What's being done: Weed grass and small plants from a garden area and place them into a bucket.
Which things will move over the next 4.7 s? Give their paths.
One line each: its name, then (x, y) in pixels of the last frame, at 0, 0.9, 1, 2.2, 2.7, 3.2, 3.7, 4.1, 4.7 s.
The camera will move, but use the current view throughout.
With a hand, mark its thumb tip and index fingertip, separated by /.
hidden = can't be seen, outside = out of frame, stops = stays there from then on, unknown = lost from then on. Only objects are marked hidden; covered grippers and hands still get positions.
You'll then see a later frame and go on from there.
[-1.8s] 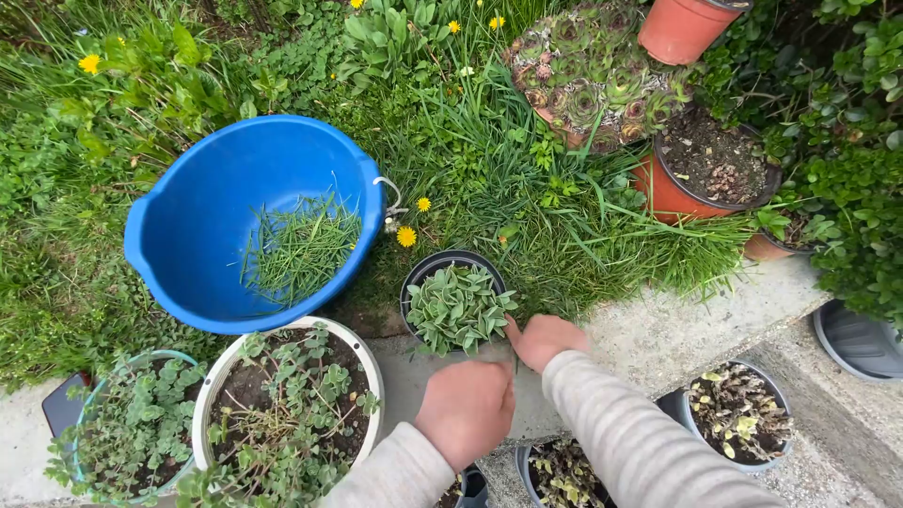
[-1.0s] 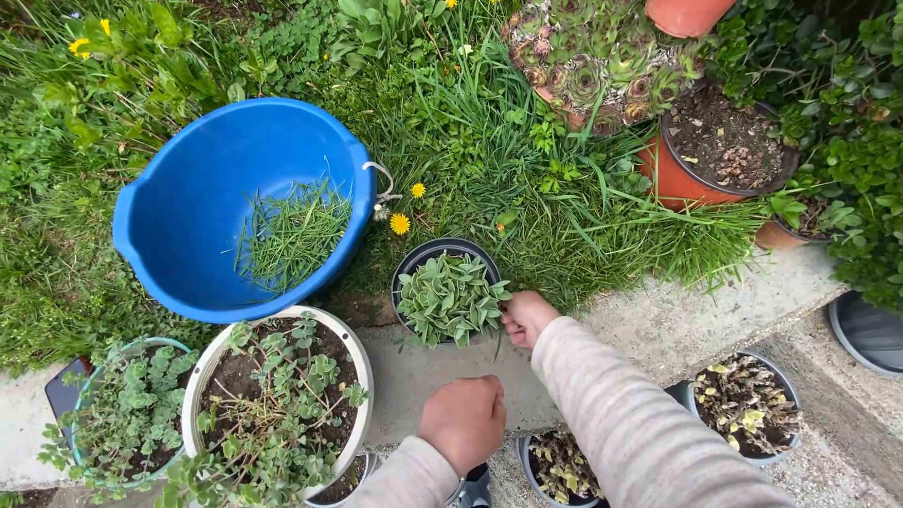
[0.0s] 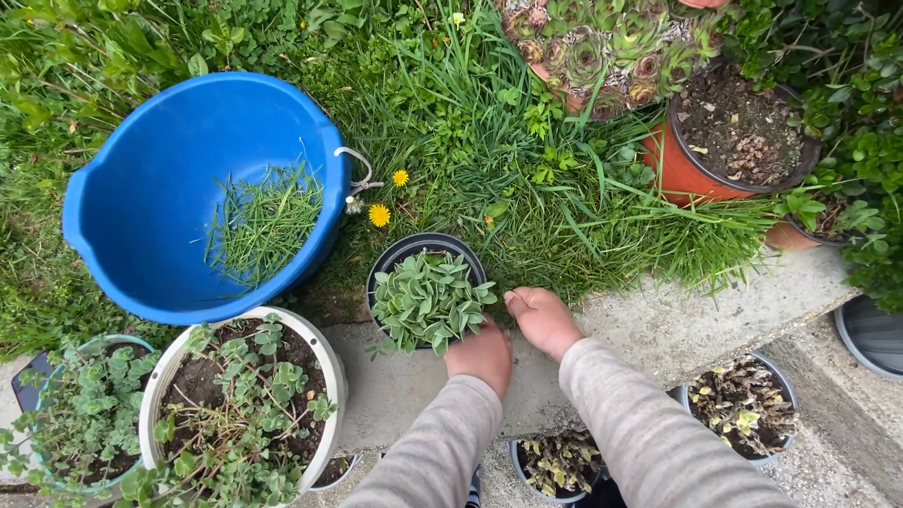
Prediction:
small bunch of grass blades: (528, 314) (596, 318) (610, 315) (545, 318) (387, 119) hidden hidden hidden hidden
few grass blades: hidden hidden (546, 353) (339, 203) (192, 148) hidden hidden hidden hidden
left hand: (506, 337)/(485, 333) (528, 335)/(518, 347) (553, 363)/(543, 370) (339, 230)/(346, 262) (198, 155)/(213, 188) (155, 199)/(160, 212) (169, 214)/(182, 186) (385, 186)/(392, 188) (680, 228)/(658, 213)
right hand: (511, 299)/(510, 317) (599, 324)/(583, 351) (603, 320)/(592, 343) (549, 313)/(554, 341) (413, 133)/(406, 183) (194, 158)/(254, 192) (253, 201)/(251, 211) (467, 215)/(448, 214) (685, 321)/(660, 311)

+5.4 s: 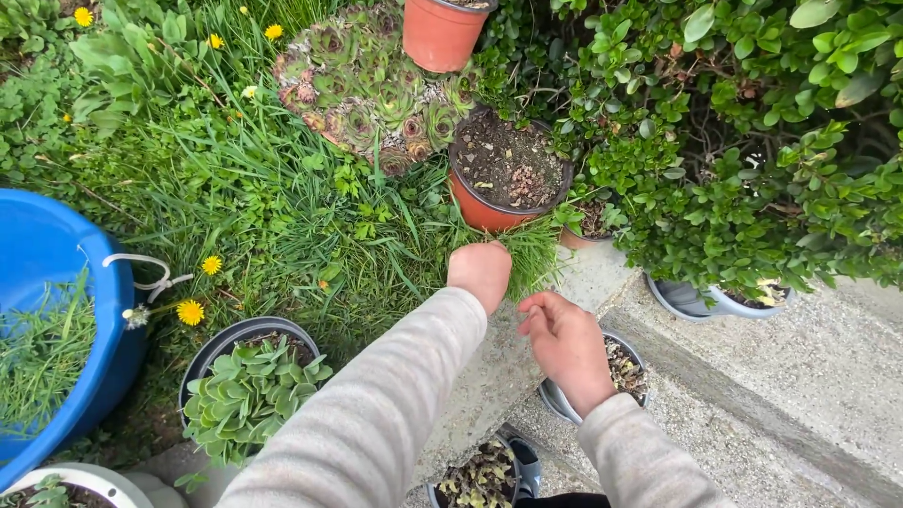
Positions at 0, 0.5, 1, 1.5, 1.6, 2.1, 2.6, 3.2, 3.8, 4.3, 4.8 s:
handful of grass: hidden hidden (467, 347) (444, 307) (448, 297) (465, 306) (483, 314) (462, 353) (443, 314) (452, 309) (461, 303)
tuft of grass blades: hidden hidden (513, 267) (528, 290) (524, 306) (531, 293) (537, 283) (565, 284) (534, 283) (538, 288) (530, 297)
left hand: (488, 264)/(489, 265) (483, 296)/(483, 294) (463, 368)/(459, 368) (441, 317)/(442, 321) (445, 306)/(449, 307) (509, 263)/(492, 283) (480, 314)/(485, 334) (454, 350)/(448, 365) (441, 316)/(436, 320) (488, 292)/(442, 291) (451, 316)/(447, 321)
right hand: (536, 316)/(517, 315) (544, 260)/(539, 274) (518, 248)/(509, 264) (530, 292)/(514, 305) (526, 310)/(509, 326) (566, 264)/(564, 290) (540, 282)/(530, 297) (563, 290)/(555, 302) (527, 282)/(522, 290) (533, 283)/(519, 304) (531, 284)/(517, 310)

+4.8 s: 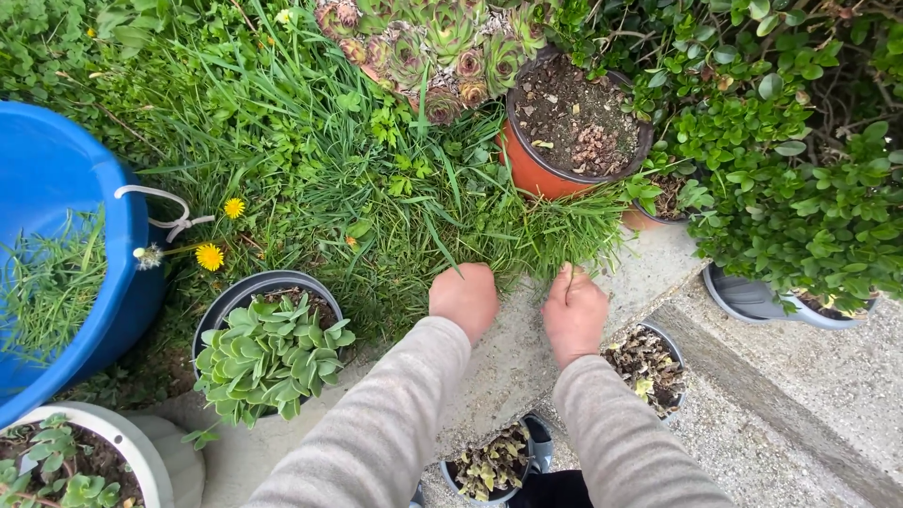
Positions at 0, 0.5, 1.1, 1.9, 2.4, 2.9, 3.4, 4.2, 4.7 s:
handful of grass: (494, 279) (506, 275) (524, 266) (546, 254) (555, 271) (496, 187) (489, 230) (510, 202) (497, 280)
tuft of grass blades: (570, 279) (565, 279) (560, 282) (558, 284) (558, 283) (559, 283) (553, 287) (568, 306) (521, 210)
left hand: (480, 290)/(475, 295) (492, 302)/(486, 294) (469, 279)/(462, 286) (541, 244)/(525, 262) (570, 295)/(551, 306) (473, 212)/(471, 168) (501, 264)/(491, 275) (518, 214)/(495, 224) (489, 300)/(482, 305)
right hand: (573, 266)/(554, 292) (571, 265)/(556, 291) (565, 271)/(552, 300) (562, 274)/(556, 296) (552, 283)/(550, 302) (560, 267)/(555, 296) (551, 273)/(550, 298) (544, 293)/(547, 334) (502, 215)/(526, 246)

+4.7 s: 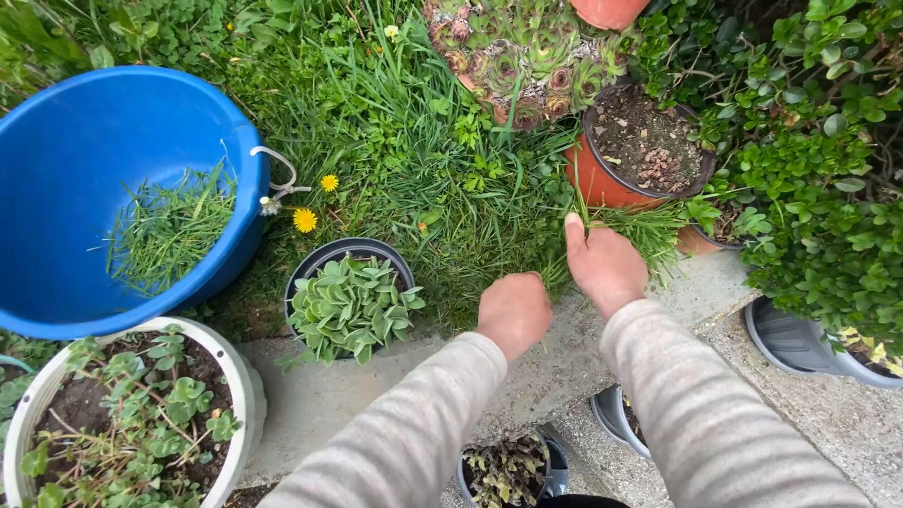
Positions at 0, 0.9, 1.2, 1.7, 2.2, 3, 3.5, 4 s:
handful of grass: (549, 282) (529, 312) (529, 306) (466, 230) (72, 67) hidden hidden hidden
tuft of grass blades: (583, 217) (570, 242) (575, 271) (490, 192) (142, 52) hidden hidden hidden
left hand: (539, 299)/(531, 304) (524, 327)/(523, 328) (528, 314)/(528, 321) (453, 211)/(465, 230) (87, 79)/(98, 99) (73, 191)/(85, 185) (258, 167)/(273, 167) (423, 207)/(429, 211)
right hand: (567, 218)/(581, 253) (565, 250)/(560, 260) (588, 268)/(573, 291) (495, 172)/(485, 217) (116, 65)/(148, 70) (144, 159)/(123, 106) (362, 155)/(335, 153) (527, 203)/(504, 198)

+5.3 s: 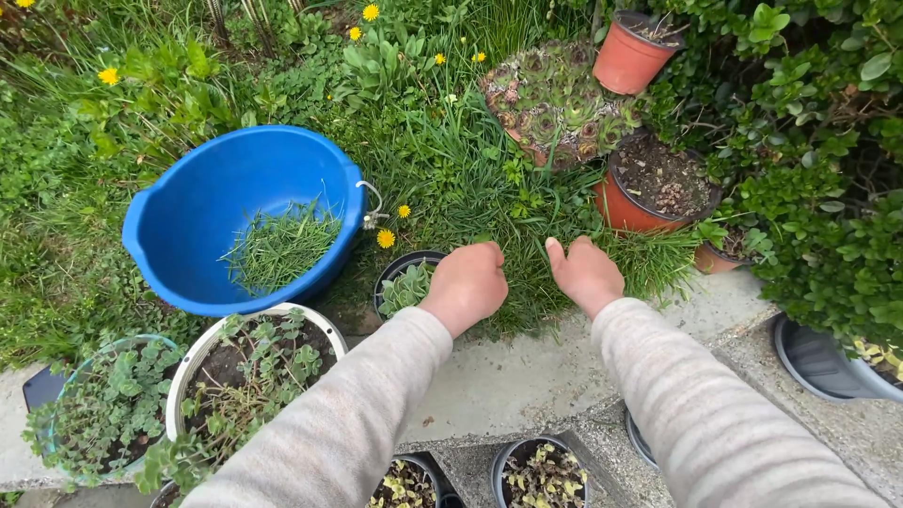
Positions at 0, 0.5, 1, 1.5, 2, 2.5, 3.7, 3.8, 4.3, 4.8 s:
handful of grass and weeds: (491, 241) (498, 234) (513, 224) hidden hidden hidden hidden hidden hidden (542, 196)
tuft of grass and leaves: hidden (533, 245) (573, 269) hidden hidden hidden hidden (555, 282) (595, 233) (601, 225)
left hand: (494, 274)/(499, 268) (497, 251)/(498, 243) (507, 239)/(507, 236) (523, 257)/(536, 238) (551, 230)/(545, 228) (521, 247)/(522, 231) (554, 257)/(549, 268) (541, 237)/(537, 244) (571, 181)/(552, 213) (540, 214)/(533, 229)
right hand: (547, 240)/(569, 259) (532, 244)/(537, 262) (564, 268)/(560, 292) (543, 276)/(566, 290) (543, 277)/(561, 299) (544, 280)/(561, 296) (542, 289)/(552, 301) (550, 281)/(561, 294) (599, 236)/(587, 255) (608, 228)/(597, 246)

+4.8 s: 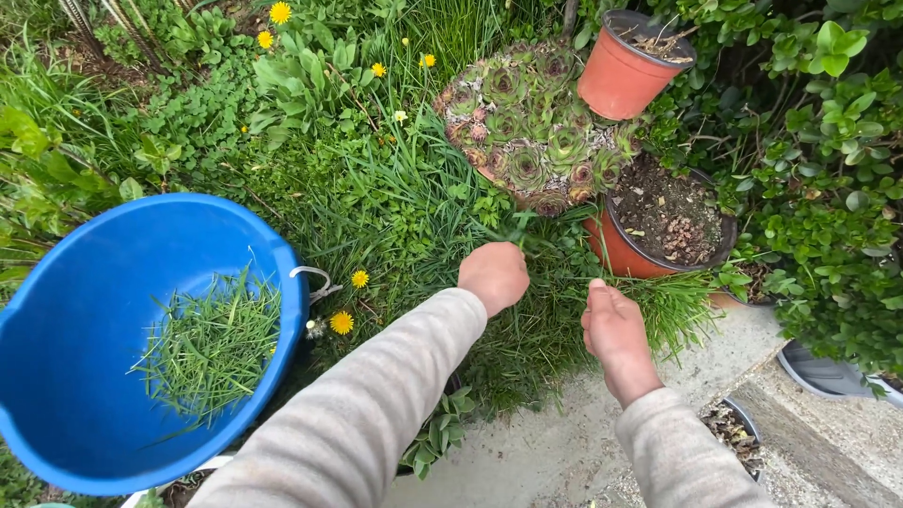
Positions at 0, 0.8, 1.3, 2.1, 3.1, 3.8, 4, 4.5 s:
handful of grass and weeds: (519, 243) (471, 233) (479, 253) (499, 288) hidden (494, 249) (498, 233) (424, 252)
tuft of grass and leaves: (594, 281) (539, 295) (513, 302) (541, 324) (495, 276) (563, 317) hidden hidden
left hand: (520, 268)/(513, 280) (464, 260)/(455, 252) (497, 280)/(460, 267) (487, 311)/(484, 320) (481, 248)/(448, 264) (485, 285)/(482, 294) (493, 243)/(487, 267) (424, 256)/(426, 275)
right hand: (602, 283)/(592, 308) (501, 280)/(530, 284) (510, 299)/(506, 313) (542, 324)/(527, 350) (485, 273)/(492, 287) (558, 319)/(542, 339) (517, 306)/(543, 332) (508, 349)/(520, 354)

